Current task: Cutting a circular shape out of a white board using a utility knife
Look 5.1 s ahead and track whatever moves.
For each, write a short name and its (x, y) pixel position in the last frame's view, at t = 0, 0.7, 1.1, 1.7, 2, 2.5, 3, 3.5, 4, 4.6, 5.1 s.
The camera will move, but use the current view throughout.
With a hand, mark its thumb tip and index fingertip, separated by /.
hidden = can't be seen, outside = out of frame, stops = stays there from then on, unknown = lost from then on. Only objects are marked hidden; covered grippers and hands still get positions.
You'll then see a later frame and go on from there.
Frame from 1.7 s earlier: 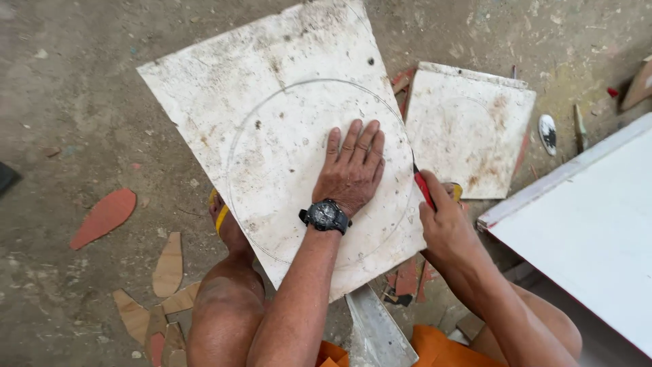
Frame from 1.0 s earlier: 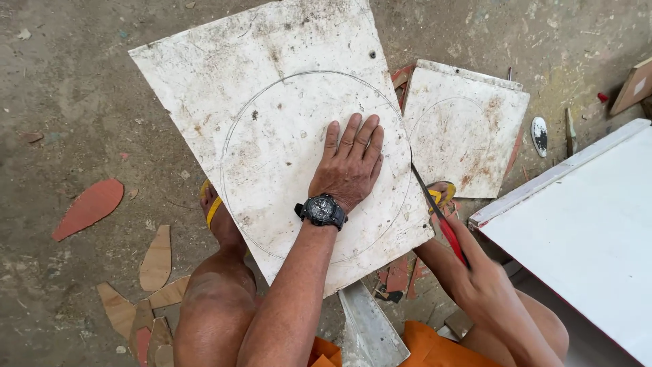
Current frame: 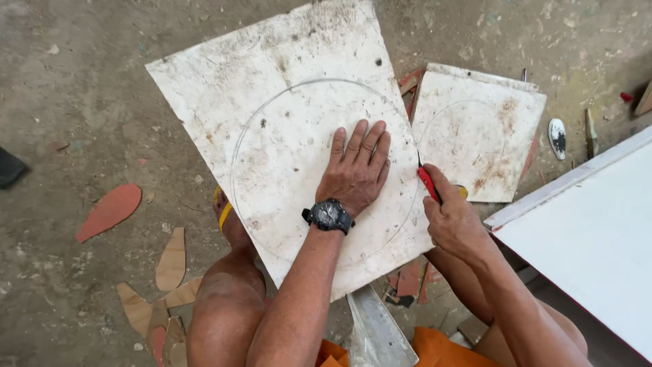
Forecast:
red and black handled hand saw: (426, 180) (424, 189) (439, 213) (425, 187) (426, 187) (437, 211) (451, 234) (426, 188) (466, 277) (433, 201) (426, 196)
right hand: (429, 199)/(426, 166) (427, 213)/(425, 176) (442, 233)/(441, 191) (426, 206)/(426, 170) (422, 209)/(422, 171) (434, 233)/(440, 206) (450, 261)/(454, 227) (423, 208)/(425, 170) (461, 310)/(468, 255) (436, 224)/(437, 188) (429, 224)/(431, 189)

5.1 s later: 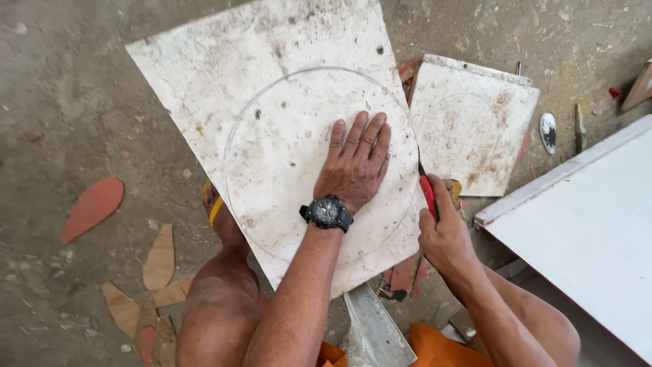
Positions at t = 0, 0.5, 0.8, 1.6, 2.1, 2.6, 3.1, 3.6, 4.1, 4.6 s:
red and black handled hand saw: (426, 188) (467, 271) (434, 205) (435, 200) (464, 258) (427, 181) (480, 273) (434, 187) (437, 199) (479, 271)
right hand: (429, 216)/(431, 181) (470, 299)/(463, 258) (437, 234)/(440, 204) (437, 225)/(436, 195) (471, 287)/(469, 245) (428, 204)/(428, 166) (474, 308)/(479, 255) (434, 210)/(431, 180) (436, 224)/(438, 193) (521, 305)/(496, 268)

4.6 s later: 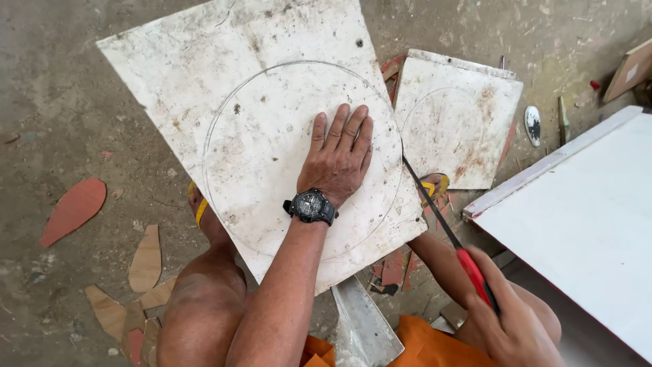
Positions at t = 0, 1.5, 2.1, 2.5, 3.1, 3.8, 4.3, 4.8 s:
red and black handled hand saw: (463, 256) (421, 191) (407, 173) (457, 272) (419, 194) (406, 175) (447, 256) (410, 176)
right hand: (503, 287)/(479, 251) (423, 218)/(423, 180) (409, 198)/(411, 162) (459, 309)/(462, 260) (416, 226)/(420, 182) (408, 196)/(412, 163) (449, 281)/(444, 239) (413, 203)/(415, 171)

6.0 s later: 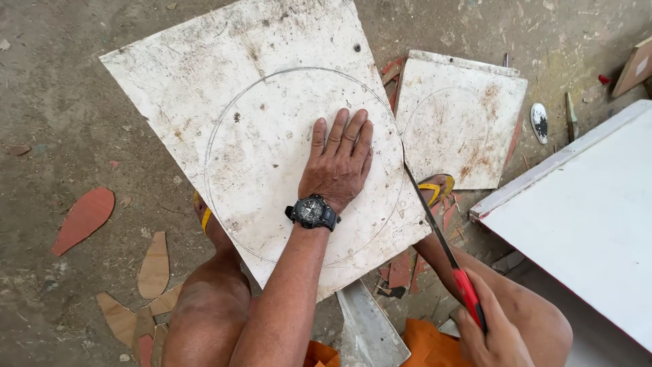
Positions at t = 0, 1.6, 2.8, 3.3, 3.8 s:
red and black handled hand saw: (461, 277) (463, 278) (412, 189) (455, 271) (412, 180)
right hand: (454, 311)/(464, 265) (463, 309)/(468, 307) (410, 213)/(414, 207) (451, 300)/(455, 306) (413, 202)/(419, 211)

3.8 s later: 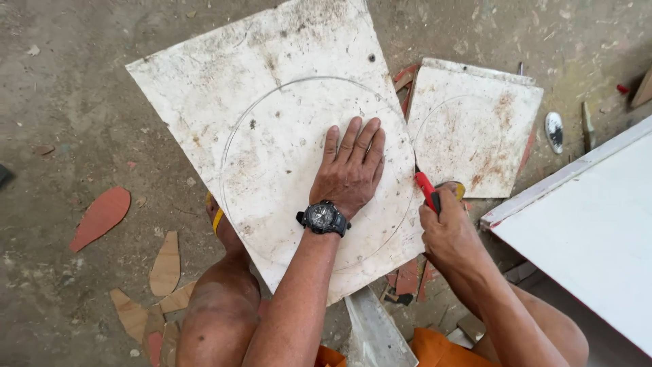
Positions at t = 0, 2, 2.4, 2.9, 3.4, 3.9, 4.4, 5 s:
large white board with drawn circle: (291, 143) (292, 141) (316, 152) (351, 170) (373, 161) (399, 159) (398, 161) (355, 160)
red and black handled hand saw: (425, 186) (469, 263) (452, 190) (461, 188) (432, 182) (433, 186) (461, 182) (490, 173)
left hand: (384, 155)/(385, 127) (386, 153)/(388, 125) (385, 160)/(392, 132) (374, 166)/(374, 138) (383, 136)/(382, 107) (417, 91)/(399, 77) (420, 98)/(410, 86) (169, 137)/(119, 149)
right hand: (426, 208)/(432, 217) (468, 288)/(468, 277) (416, 221)/(420, 218) (412, 231)/(416, 203) (390, 233)/(401, 201) (393, 244)/(405, 206) (413, 235)/(423, 201) (471, 211)/(453, 191)

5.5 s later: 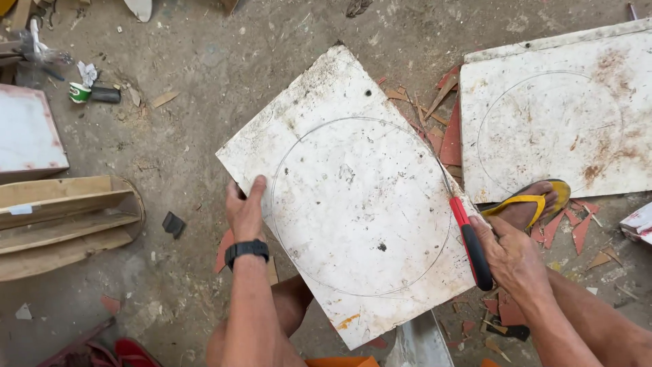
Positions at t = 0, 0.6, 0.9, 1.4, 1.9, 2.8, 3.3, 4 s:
large white board with drawn circle: (348, 199) (351, 181) (348, 181) (348, 176) (341, 177) (337, 172) stops
red and black handled hand saw: (457, 210) (457, 210) (457, 210) (457, 210) (453, 183) (440, 167) (489, 250) (503, 263)
left hand: (261, 174)/(233, 178) (248, 166)/(225, 165) (255, 162)/(221, 154) (401, 160)/(384, 131) (413, 164)/(392, 132) stops
right hand: (474, 218)/(475, 230) (482, 193)/(485, 201) (483, 182)/(479, 187) (489, 185)/(490, 184) (465, 206)/(469, 169) (465, 193)/(453, 160) (528, 292)/(517, 245) (542, 300)/(531, 247)

